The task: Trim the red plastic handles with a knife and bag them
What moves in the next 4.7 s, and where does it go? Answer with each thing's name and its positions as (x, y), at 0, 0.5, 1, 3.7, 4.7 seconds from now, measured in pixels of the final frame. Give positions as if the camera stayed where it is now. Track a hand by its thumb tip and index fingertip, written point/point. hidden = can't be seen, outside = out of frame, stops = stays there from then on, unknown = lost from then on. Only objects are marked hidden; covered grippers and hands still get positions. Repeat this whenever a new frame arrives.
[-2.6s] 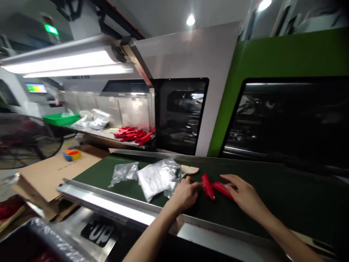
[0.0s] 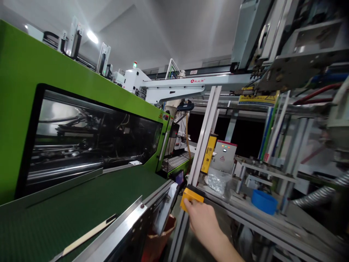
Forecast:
right hand: (191, 215)/(187, 204) (198, 217)/(188, 208) (168, 231)/(164, 223) unknown

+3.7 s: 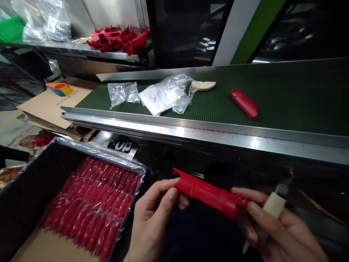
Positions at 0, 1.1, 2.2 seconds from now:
red plastic handle: (208, 194) (209, 198) (179, 213)
cream-handled trimming knife: (271, 210) (271, 208) (224, 193)
left hand: (175, 189)/(181, 183) (176, 196)/(178, 191) (178, 196)/(178, 175)
right hand: (250, 203)/(230, 194) (250, 199)/(234, 188) (225, 208)/(215, 175)

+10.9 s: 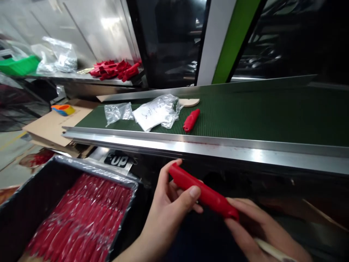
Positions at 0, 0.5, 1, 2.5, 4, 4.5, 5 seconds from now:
red plastic handle: (203, 192) (191, 207) (182, 202) (192, 203) (180, 245) (180, 245) (176, 242)
cream-handled trimming knife: hidden (253, 241) (249, 241) (249, 220) (196, 210) (197, 211) (202, 232)
left hand: (198, 185)/(186, 168) (160, 207)/(158, 189) (155, 201)/(151, 184) (159, 205)/(160, 186) (182, 228)/(182, 207) (182, 230)/(182, 209) (170, 207)/(179, 198)

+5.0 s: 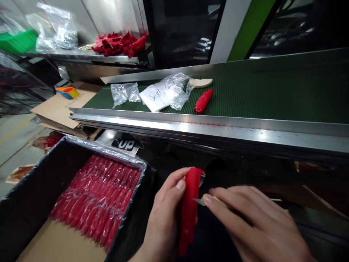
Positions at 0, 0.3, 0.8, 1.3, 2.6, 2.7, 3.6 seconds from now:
red plastic handle: (189, 210) (186, 200) (185, 199) (189, 202) (191, 212) (189, 212) (190, 216)
cream-handled trimming knife: (217, 202) (211, 218) (220, 189) (232, 184) (235, 183) (229, 185) (232, 185)
left hand: (184, 179)/(191, 173) (181, 170)/(188, 166) (196, 178)/(189, 165) (208, 201)/(192, 178) (200, 212)/(206, 191) (196, 205)/(204, 189) (196, 201)/(207, 194)
right hand: (230, 216)/(203, 203) (220, 225)/(199, 218) (240, 205)/(221, 192) (235, 194)/(210, 180) (241, 193)/(223, 181) (240, 196)/(221, 185) (231, 192)/(212, 190)

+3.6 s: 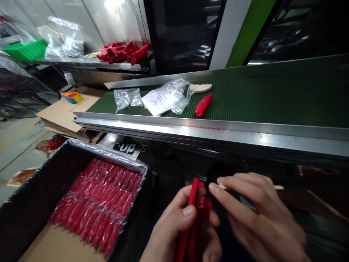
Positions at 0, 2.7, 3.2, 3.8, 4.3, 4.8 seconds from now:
red plastic handle: (191, 218) (141, 174) (144, 179) (145, 185) (144, 181) (155, 203)
cream-handled trimming knife: (232, 188) (253, 110) stops
small clear plastic bag: hidden (164, 123) (165, 169) (168, 178) (174, 181) (199, 175)
left hand: (197, 203)/(208, 196) (148, 171)/(145, 163) (155, 164)/(144, 163) (157, 170)/(146, 167) (153, 172)/(146, 170) (153, 179)/(161, 182)
right hand: (232, 195)/(212, 193) (168, 115)/(168, 116) (180, 150)/(179, 149) (182, 186)/(179, 173) (191, 165)/(195, 173) (200, 163)/(201, 168)

